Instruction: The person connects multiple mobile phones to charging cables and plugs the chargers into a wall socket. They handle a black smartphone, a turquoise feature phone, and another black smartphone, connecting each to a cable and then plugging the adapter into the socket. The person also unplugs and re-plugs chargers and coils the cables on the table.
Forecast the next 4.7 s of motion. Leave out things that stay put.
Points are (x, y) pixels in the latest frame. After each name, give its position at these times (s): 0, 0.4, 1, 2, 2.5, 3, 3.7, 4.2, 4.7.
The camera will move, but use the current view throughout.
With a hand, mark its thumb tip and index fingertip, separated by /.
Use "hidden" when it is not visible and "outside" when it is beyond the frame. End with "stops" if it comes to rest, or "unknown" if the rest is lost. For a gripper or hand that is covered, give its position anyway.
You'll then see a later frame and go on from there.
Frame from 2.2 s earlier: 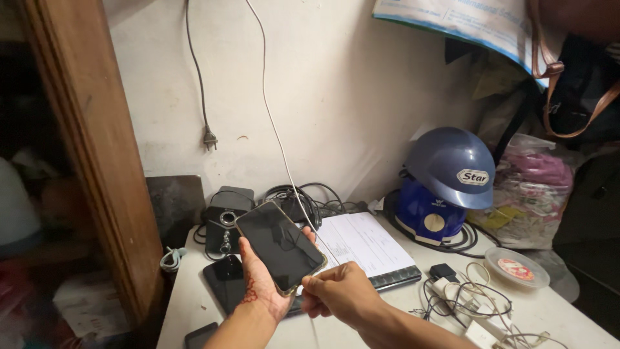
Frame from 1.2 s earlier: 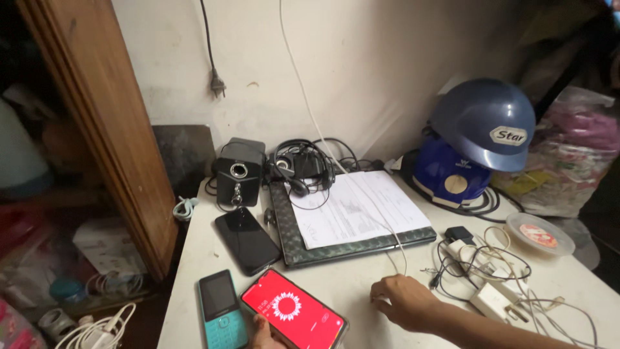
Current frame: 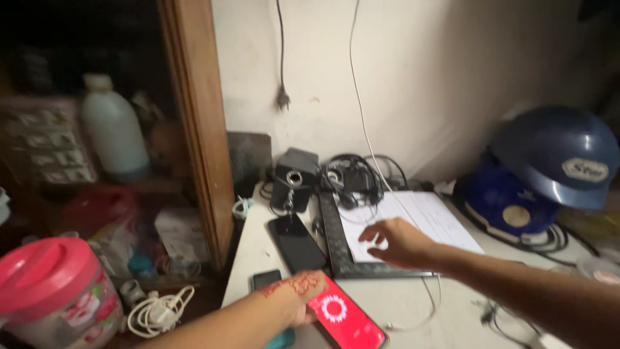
slim white charger with cable: hidden outside outside outside outside outside (359, 137) (372, 83) (399, 113)
left hand: (326, 301)/(320, 299) (311, 90)/(297, 85) outside outside outside outside (373, 135)/(358, 139) (362, 85)/(362, 103) (384, 93)/(392, 132)
right hand: (370, 251)/(363, 240) (351, 70)/(350, 53) outside outside outside (424, 35)/(406, 80) (408, 96)/(403, 103) (403, 134)/(392, 143) (404, 155)/(409, 166)

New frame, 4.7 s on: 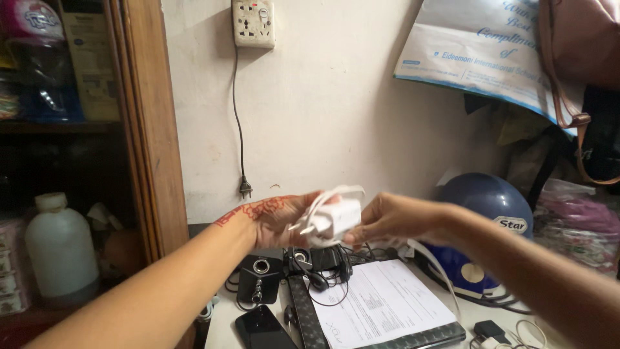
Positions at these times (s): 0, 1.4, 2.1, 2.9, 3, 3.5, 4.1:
slim white charger with cable: (335, 217) (345, 282) (316, 229) (342, 278) (347, 270) (354, 258) (371, 240)
left hand: (325, 187)/(339, 218) (346, 257)/(336, 273) (306, 214)/(309, 224) (350, 259)/(335, 275) (348, 246)/(335, 264) (353, 241)/(345, 254) (351, 228)/(352, 227)
right hand: (353, 238)/(360, 247) (363, 275)/(373, 278) (360, 279)/(354, 291) (362, 245)/(357, 242) (358, 236)/(354, 232) (378, 253)/(373, 244) (375, 241)/(365, 235)

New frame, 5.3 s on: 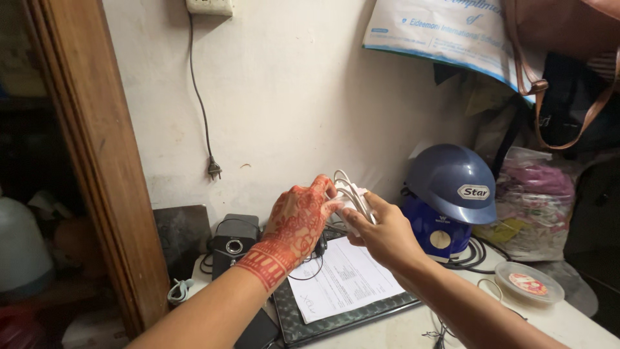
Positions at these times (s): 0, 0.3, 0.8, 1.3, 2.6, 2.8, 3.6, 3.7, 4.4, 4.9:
slim white charger with cable: (353, 202) (363, 209) (359, 231) (348, 240) (365, 245) (368, 255) (369, 258) (376, 261) stops
left hand: (338, 201)/(331, 197) (361, 206)/(352, 201) (353, 225)/(360, 231) (342, 237)/(352, 240) (370, 256)/(354, 241) (366, 266)/(365, 245) (364, 276)/(367, 259) (364, 275)/(361, 261) outside/(503, 345) outside/(439, 320)
right hand: (343, 208)/(346, 202) (377, 192)/(359, 206) (378, 214)/(370, 232) (376, 228)/(374, 235) (364, 281)/(357, 273) (360, 288)/(347, 282) (487, 328)/(481, 319) (510, 330)/(505, 320) outside outside

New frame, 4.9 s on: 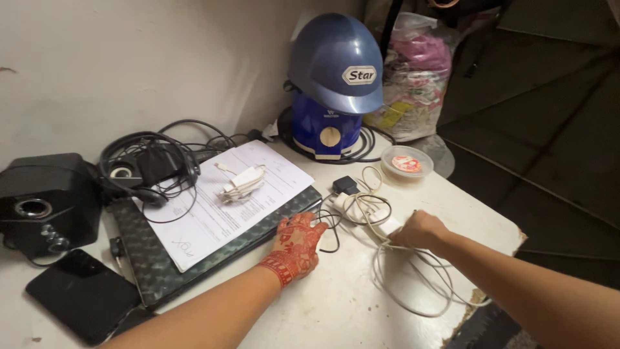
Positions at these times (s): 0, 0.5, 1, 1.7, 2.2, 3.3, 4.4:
square white charger with cable: (389, 231) (397, 227) (396, 233) (434, 177) (366, 136) (158, 34) outside
tangled bunch of chargers and cables: (349, 211) (341, 207) (350, 209) (344, 202) (352, 226) stops
left hand: (318, 258)/(328, 225) (393, 237)/(397, 211) (380, 241)/(369, 231) (353, 189)/(336, 190) (381, 124)/(370, 125) (124, 5)/(170, 16) outside
right hand: (391, 237)/(405, 236) (401, 234)/(410, 238) (404, 251)/(400, 252) (432, 199)/(426, 201) (378, 178)/(389, 163) (243, 188)/(222, 206) (464, 192)/(459, 193)

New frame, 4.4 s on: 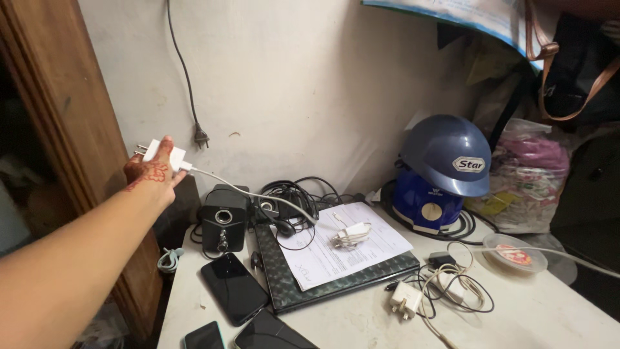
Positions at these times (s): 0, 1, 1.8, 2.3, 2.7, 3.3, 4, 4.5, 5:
square white charger with cable: (165, 156) (241, 61) outside outside outside outside outside outside outside
left hand: (173, 138)/(165, 146) (233, 69)/(242, 72) (204, 33)/(211, 58) (195, 45)/(206, 63) (192, 47)/(201, 63) (190, 52)/(201, 68) (191, 54)/(202, 72) (208, 49)/(213, 72) (243, 128)/(243, 141)
right hand: (574, 283)/(567, 284) (264, 72)/(264, 73) outside outside outside outside outside outside (238, 175)/(239, 181)

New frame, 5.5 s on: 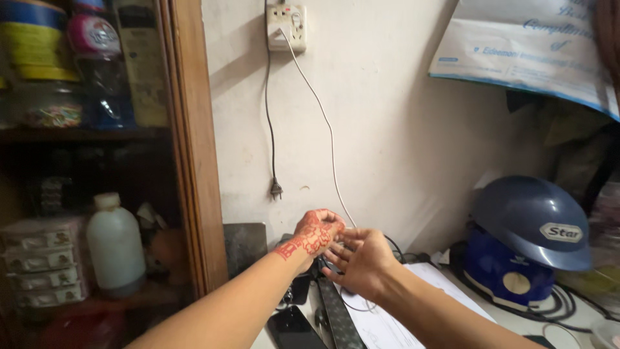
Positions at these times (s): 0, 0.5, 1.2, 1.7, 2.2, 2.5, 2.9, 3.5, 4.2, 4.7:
black smartphone: (295, 330) (295, 330) (295, 330) (295, 330) (314, 324) (301, 323) (291, 285) (310, 270) (314, 262) (316, 251)
square white charger with cable: (279, 38) (292, 75) (273, 270) (329, 287) (286, 314) (392, 322) (276, 135) (275, 48) (278, 44) (281, 46)
left hand: (344, 223)/(344, 227) (350, 278)/(342, 289) (291, 279)/(286, 294) (318, 346)/(265, 337) (303, 340)/(278, 341) (274, 339)/(272, 339) (277, 266)/(303, 253) (254, 248)/(297, 236) (262, 231)/(305, 227) (257, 226)/(308, 219)
right hand: (347, 233)/(334, 237) (372, 319)/(366, 328) outside outside outside (433, 322)/(429, 325) (367, 306)/(363, 302) (359, 279)/(355, 277) (360, 283)/(362, 274) (360, 283)/(362, 278)

